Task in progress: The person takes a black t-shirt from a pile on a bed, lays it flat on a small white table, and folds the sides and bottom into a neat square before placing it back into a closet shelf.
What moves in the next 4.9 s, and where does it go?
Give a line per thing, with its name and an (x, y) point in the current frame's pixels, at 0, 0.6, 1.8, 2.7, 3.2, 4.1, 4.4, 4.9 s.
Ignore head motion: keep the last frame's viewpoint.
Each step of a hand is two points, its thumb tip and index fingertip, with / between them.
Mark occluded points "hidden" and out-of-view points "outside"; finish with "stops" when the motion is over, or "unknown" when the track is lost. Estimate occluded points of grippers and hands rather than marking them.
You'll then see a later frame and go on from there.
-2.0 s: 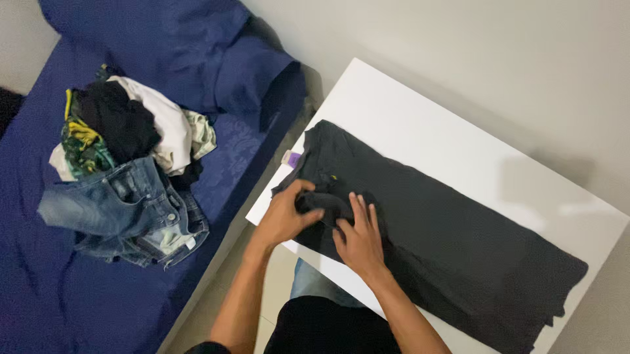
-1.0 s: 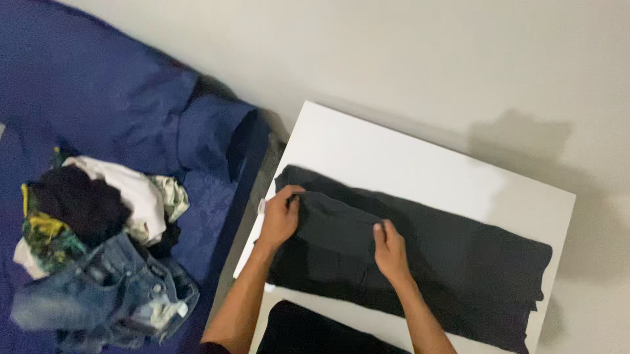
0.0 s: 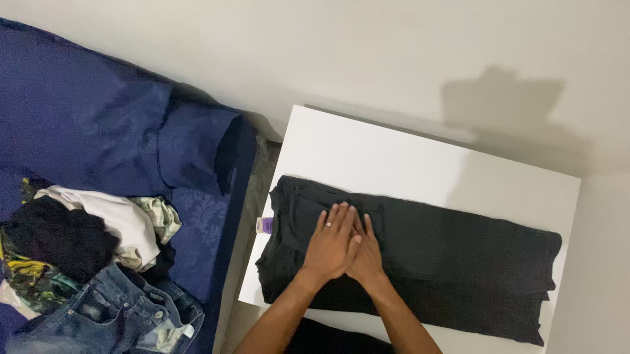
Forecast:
black t-shirt: (406, 261) (413, 268) (407, 276) (388, 275) (384, 274) (397, 259) (399, 259) (410, 256)
left hand: (357, 235)/(349, 208) (343, 231)/(339, 207) (340, 234)/(332, 206) (446, 268)/(435, 238) (500, 299)/(496, 269) (491, 340)/(495, 314) (490, 342)/(494, 315) (476, 330)/(474, 301)
right hand: (330, 244)/(338, 213) (342, 244)/(354, 217) (437, 273)/(449, 253) (515, 291)/(541, 281) (516, 290)/(533, 278) (524, 293)/(531, 283) (536, 297)/(544, 284) (482, 309)/(483, 284)

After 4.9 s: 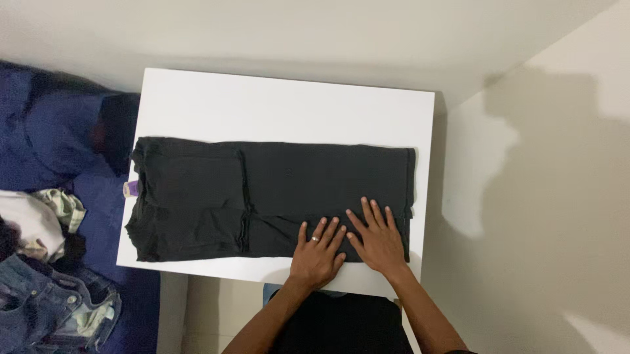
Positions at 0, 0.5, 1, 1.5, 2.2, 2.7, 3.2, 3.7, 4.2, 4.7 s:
black t-shirt: (274, 201) (276, 193) (278, 193) (276, 192) (276, 185) (275, 186) (280, 187) (284, 183) (273, 190) (274, 190)
left hand: (343, 255)/(341, 228) (316, 262)/(313, 235) (302, 249)/(293, 223) (309, 243)/(303, 217) (301, 240)/(296, 216) (300, 251)/(297, 226) (283, 207)/(283, 196) (287, 208)/(286, 203) (314, 202)/(309, 179) (315, 202)/(310, 179)
right hand: (349, 234)/(350, 212) (351, 238)/(361, 215) (322, 244)/(321, 223) (311, 244)/(314, 218) (365, 219)/(381, 216) (393, 221)/(404, 207) (399, 216)/(402, 216) (400, 225)/(402, 222) (337, 201)/(350, 180) (390, 198)/(409, 184)

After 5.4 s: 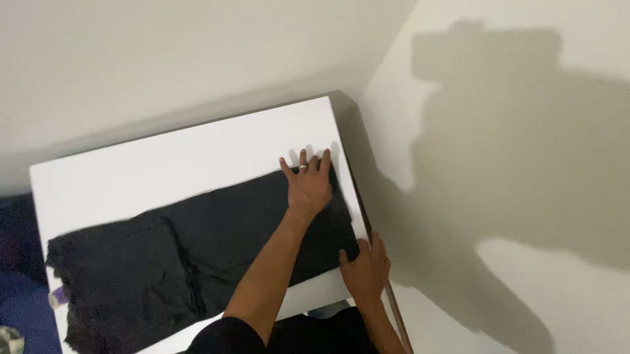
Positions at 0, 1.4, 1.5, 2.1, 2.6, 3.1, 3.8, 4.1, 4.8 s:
black t-shirt: (209, 254) (220, 228) (221, 226) (227, 223) (228, 213) (209, 191) (207, 188) (205, 186) (195, 185)
left hand: (325, 185)/(324, 154) (243, 186)/(241, 169) (241, 188)/(243, 173) (271, 202)/(261, 179) (258, 217)/(246, 197) (240, 248)/(238, 236) (234, 240)/(233, 230) (233, 242)/(229, 228) (241, 201)/(224, 180)
right hand: (342, 253)/(361, 240) (256, 274)/(254, 267) (252, 275)/(249, 268) (273, 243)/(275, 221) (266, 197)/(270, 181) (236, 153)/(244, 139) (233, 134)/(242, 129) (230, 131)/(234, 124) (223, 167)/(218, 140)

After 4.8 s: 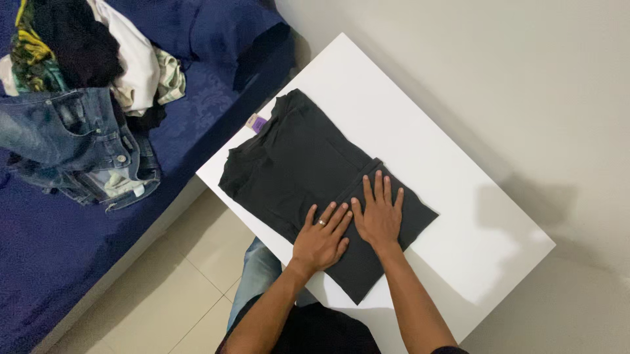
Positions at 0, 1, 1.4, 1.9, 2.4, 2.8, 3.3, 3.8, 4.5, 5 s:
black t-shirt: (323, 193) (316, 185) (328, 187) (349, 204) (345, 209) (310, 209) (296, 206) (287, 201) (281, 206) (280, 203)
left hand: (347, 238)/(350, 211) (380, 280)/(385, 252) (371, 281)/(367, 271) (391, 303)/(390, 291) (370, 297)/(366, 294) (280, 239)/(276, 240) (252, 237)/(250, 233) (248, 244)/(245, 237) (262, 239)/(250, 212) (248, 230)/(237, 228)
right hand: (354, 199)/(367, 177) (386, 208)/(396, 188) (406, 229)/(421, 237) (435, 244)/(444, 250) (422, 216)/(431, 224) (326, 169)/(333, 173) (288, 168)/(294, 170) (259, 171)/(265, 174) (267, 194)/(267, 176) (253, 195)/(247, 176)

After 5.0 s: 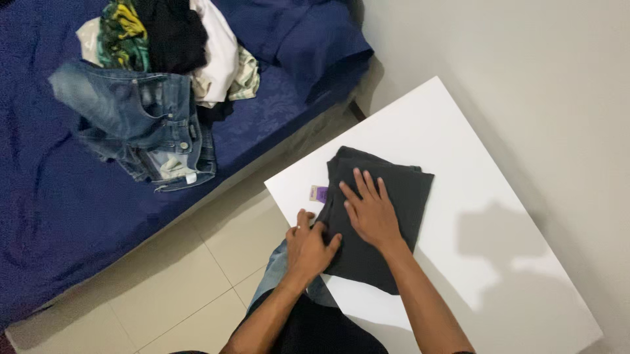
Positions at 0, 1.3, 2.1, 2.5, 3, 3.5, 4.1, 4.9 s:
black t-shirt: (374, 218) (367, 222) (377, 221) (382, 226) (395, 251) (400, 256) (407, 247) (401, 244)
left hand: (338, 237)/(324, 231) (316, 235)/(316, 211) (364, 240)/(366, 211) (379, 236)/(388, 210) (415, 252)/(418, 225) (406, 234)/(413, 212) (409, 259)/(406, 227) (382, 254)/(381, 221)
right hand: (346, 203)/(343, 182) (351, 198)/(357, 175) (385, 205)/(386, 183) (387, 244)/(409, 234) (405, 247)/(422, 228) (417, 248)/(430, 231) (406, 259)/(425, 242) (386, 292)/(413, 267)

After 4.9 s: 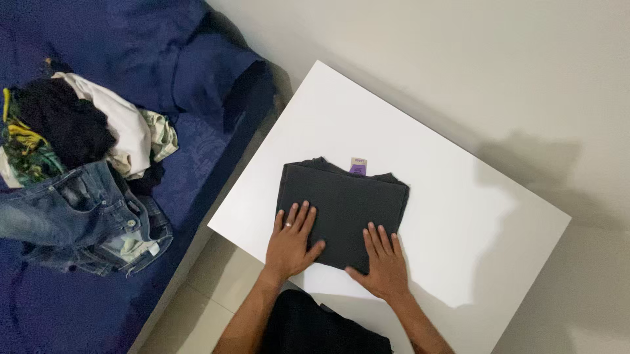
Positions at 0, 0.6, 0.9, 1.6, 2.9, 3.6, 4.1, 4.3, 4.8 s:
black t-shirt: (342, 214) (330, 213) (325, 229) (335, 232) (336, 223) (337, 224) (335, 215) stops
left hand: (320, 233)/(310, 202) (282, 249)/(284, 225) (266, 260)/(271, 240) (296, 184)/(291, 171) (319, 205)/(311, 182) (302, 204)/(295, 183) (336, 236)/(330, 213) (327, 234)/(321, 210) (317, 226)/(307, 203)
right hand: (349, 264)/(367, 230) (367, 266)/(364, 244) (380, 277)/(378, 259) (395, 202)/(396, 203) (340, 213)/(346, 189) (366, 220)/(369, 200) (333, 242)/(337, 218) (337, 241)/(342, 218) (347, 236)/(357, 213)

